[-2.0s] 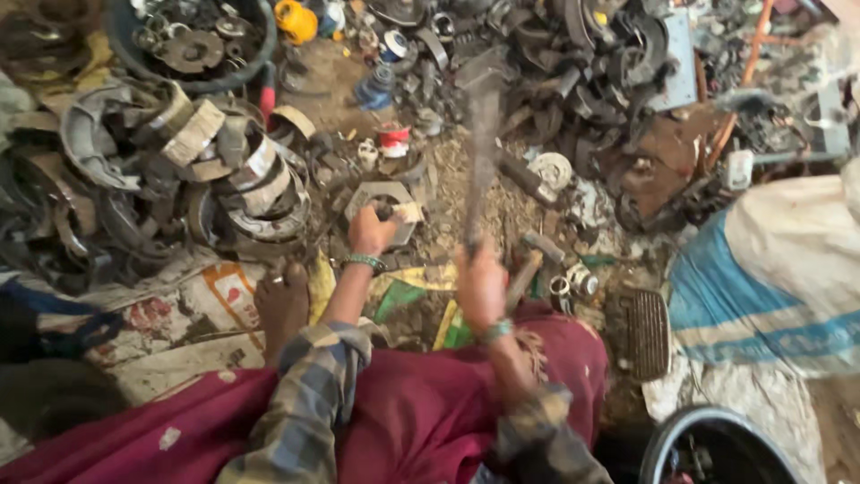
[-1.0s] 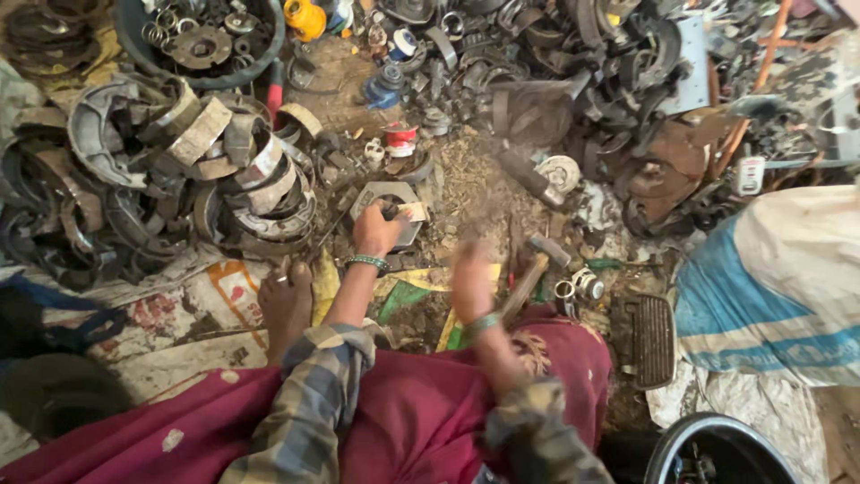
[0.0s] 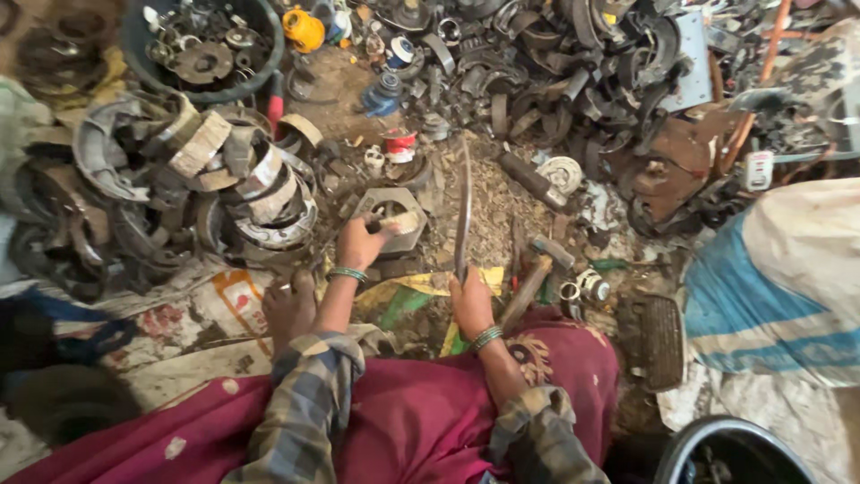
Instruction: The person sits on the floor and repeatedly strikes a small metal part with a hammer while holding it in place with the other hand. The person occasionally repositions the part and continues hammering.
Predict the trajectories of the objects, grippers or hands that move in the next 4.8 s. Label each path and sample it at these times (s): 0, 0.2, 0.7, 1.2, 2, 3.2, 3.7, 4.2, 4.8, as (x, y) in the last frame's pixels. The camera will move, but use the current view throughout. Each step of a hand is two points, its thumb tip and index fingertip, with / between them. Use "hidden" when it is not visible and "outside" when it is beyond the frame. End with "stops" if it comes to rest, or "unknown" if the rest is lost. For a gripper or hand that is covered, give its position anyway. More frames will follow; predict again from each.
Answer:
long curved metal chopping blade: (465, 215) (458, 229) (455, 232) (451, 201) (448, 197) (457, 220) (457, 226) (459, 230) (455, 234)
small curved brake shoe: (395, 223) (393, 239) (391, 232) (391, 225) (393, 219) (404, 235) (398, 219) (432, 244) (425, 242)
left hand: (398, 230)/(380, 223) (404, 243)/(388, 225) (402, 251)/(401, 231) (402, 247)/(399, 246) (410, 251)/(402, 249) (411, 246)/(404, 237) (389, 229)/(386, 214) (427, 258)/(413, 218) (411, 242)/(416, 237)
right hand: (452, 281)/(462, 279) (446, 282)/(451, 287) (439, 281)/(443, 286) (437, 272)/(451, 265) (443, 268)/(460, 258) (443, 275)/(454, 277) (440, 279)/(445, 282) (437, 281)/(443, 280) (434, 284)/(447, 281)

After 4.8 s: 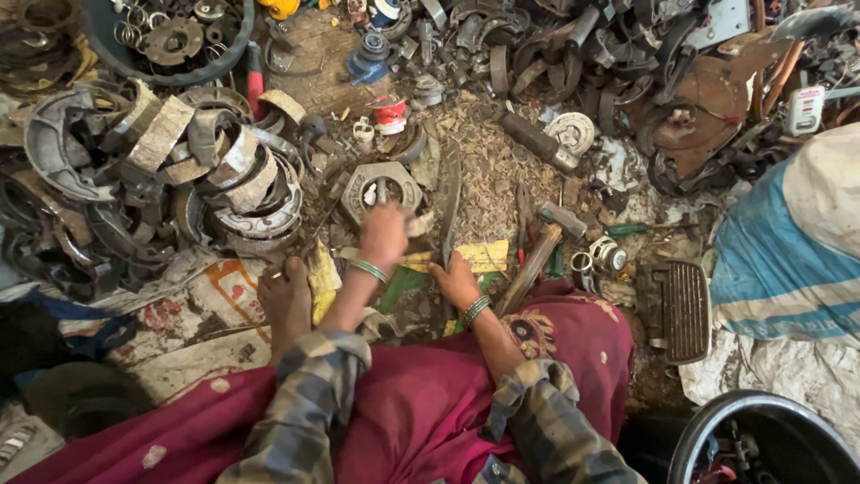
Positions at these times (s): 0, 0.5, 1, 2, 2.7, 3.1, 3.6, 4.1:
long curved metal chopping blade: (451, 212) (454, 215) (455, 213) (454, 207) (421, 186) (469, 159) (604, 110) (593, 123)
small curved brake shoe: (418, 225) (393, 205) (397, 204) (394, 202) (395, 194) (401, 202) stops
left hand: (404, 225)/(408, 219) (385, 207)/(382, 194) (386, 197)/(381, 187) (389, 217)/(378, 202) (383, 204)/(378, 201) (383, 203)/(379, 207) stops
right hand: (432, 266)/(446, 263) (434, 267)/(447, 263) (432, 267)/(449, 262) (439, 260)/(452, 257) (428, 273)/(443, 260) (452, 261)/(466, 248) (462, 244)/(476, 234) (487, 247)/(493, 239)

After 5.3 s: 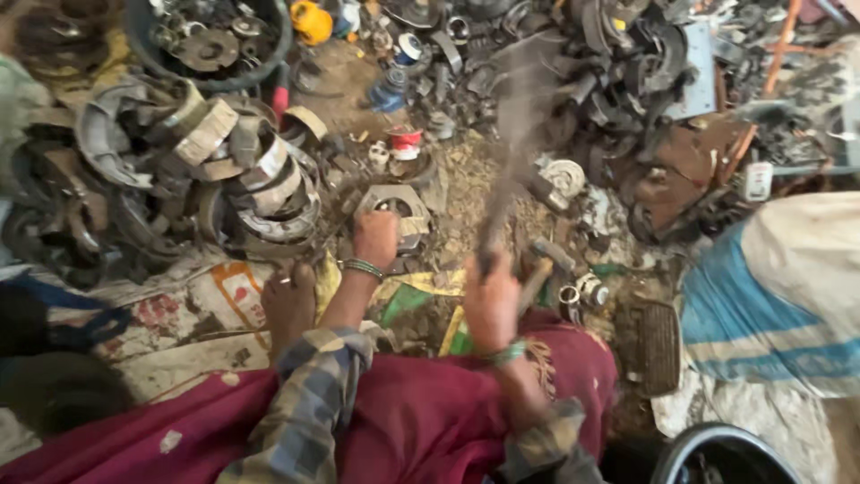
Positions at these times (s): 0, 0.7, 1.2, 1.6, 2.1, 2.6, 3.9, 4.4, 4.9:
long curved metal chopping blade: (516, 161) (621, 148) (484, 176) (464, 204) (672, 162) (515, 163) (504, 165) (460, 232) (456, 235)
small curved brake shoe: (411, 225) (409, 219) (388, 217) (407, 223) (403, 222) (404, 227) (400, 222) (394, 225) (392, 220)
left hand: (395, 224)/(390, 225) (393, 227)/(388, 229) (377, 226)/(371, 226) (390, 222)/(385, 223) (390, 232)/(384, 232) (388, 227)/(384, 231) (390, 231)/(381, 230) (381, 230)/(373, 230) (397, 238)/(375, 215)
right hand: (474, 264)/(489, 256) (497, 240)/(508, 233) (465, 264)/(480, 260) (451, 276)/(462, 271) (502, 244)/(510, 239) (477, 267)/(490, 261) (469, 269)/(482, 259) (453, 292)/(465, 287) (445, 289)/(448, 292)

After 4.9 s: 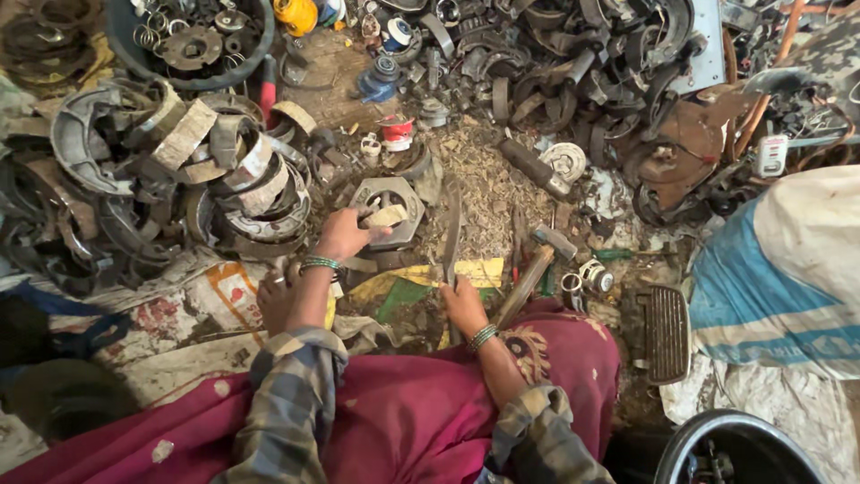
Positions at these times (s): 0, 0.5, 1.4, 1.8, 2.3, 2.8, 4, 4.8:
long curved metal chopping blade: (453, 229) (449, 235) (464, 204) (408, 224) (409, 227) (414, 216) (429, 206) (431, 219)
small curved brake shoe: (384, 216) (397, 236) (397, 230) (393, 235) (396, 238) (399, 230) (372, 233) (386, 219)
left hand: (390, 235)/(368, 212) (391, 210)/(382, 229) (385, 209)/(374, 233) (380, 208)/(370, 235) (384, 213)/(375, 238) (389, 210)/(379, 237) (363, 211)/(352, 239) (401, 247)/(395, 246)
right hand: (443, 285)/(446, 287) (438, 287)/(446, 285) (444, 285)/(454, 271) (420, 293)/(436, 266) (422, 290)/(435, 270) (421, 286)/(433, 274) (427, 283)/(440, 275) (434, 287)/(445, 273)

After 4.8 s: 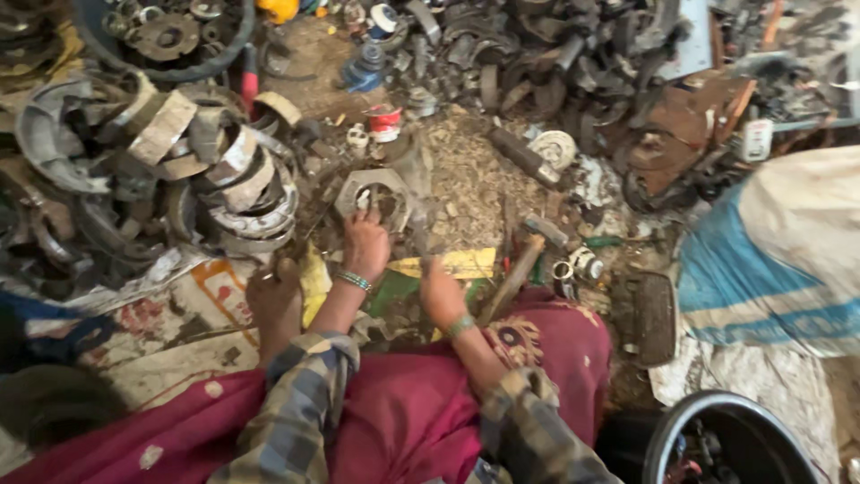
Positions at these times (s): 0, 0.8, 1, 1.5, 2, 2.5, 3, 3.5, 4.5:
long curved metal chopping blade: (419, 208) (471, 193) (419, 199) (412, 204) (419, 199) (402, 213) (404, 223) (423, 214) (497, 186)
left hand: (390, 238)/(384, 237) (402, 236)/(387, 233) (399, 236)/(384, 232) (380, 231)/(375, 229) (377, 217)/(369, 205) (368, 224)/(366, 220) (368, 220)/(366, 220) (369, 222)/(365, 223) (375, 226)/(366, 220)
right hand: (424, 277)/(435, 262) (431, 261)/(444, 254) (425, 268)/(434, 260) (420, 277)/(435, 258) (424, 279)/(435, 263) (417, 283)/(431, 266) (427, 273)/(437, 261) (436, 272)/(443, 261) (437, 261)/(448, 254)

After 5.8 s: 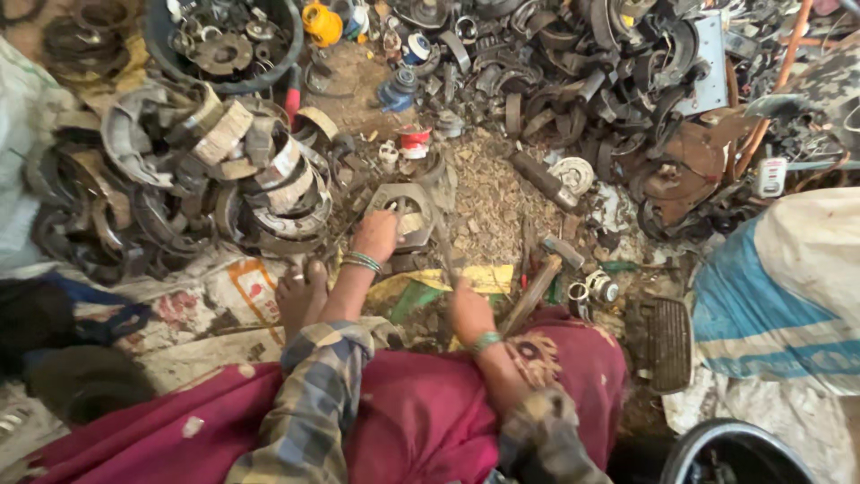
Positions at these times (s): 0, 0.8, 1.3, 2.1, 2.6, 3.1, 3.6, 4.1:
long curved metal chopping blade: (442, 235) (499, 181) (480, 181) (494, 191) (546, 187) (520, 173) (500, 178) (451, 197)
right hand: (449, 293)/(462, 284) (469, 274)/(484, 260) (468, 279)/(482, 269) (463, 267)/(477, 255) (473, 264)/(486, 256) (482, 270)/(497, 263) (478, 269)/(494, 259) (462, 275)/(474, 266)

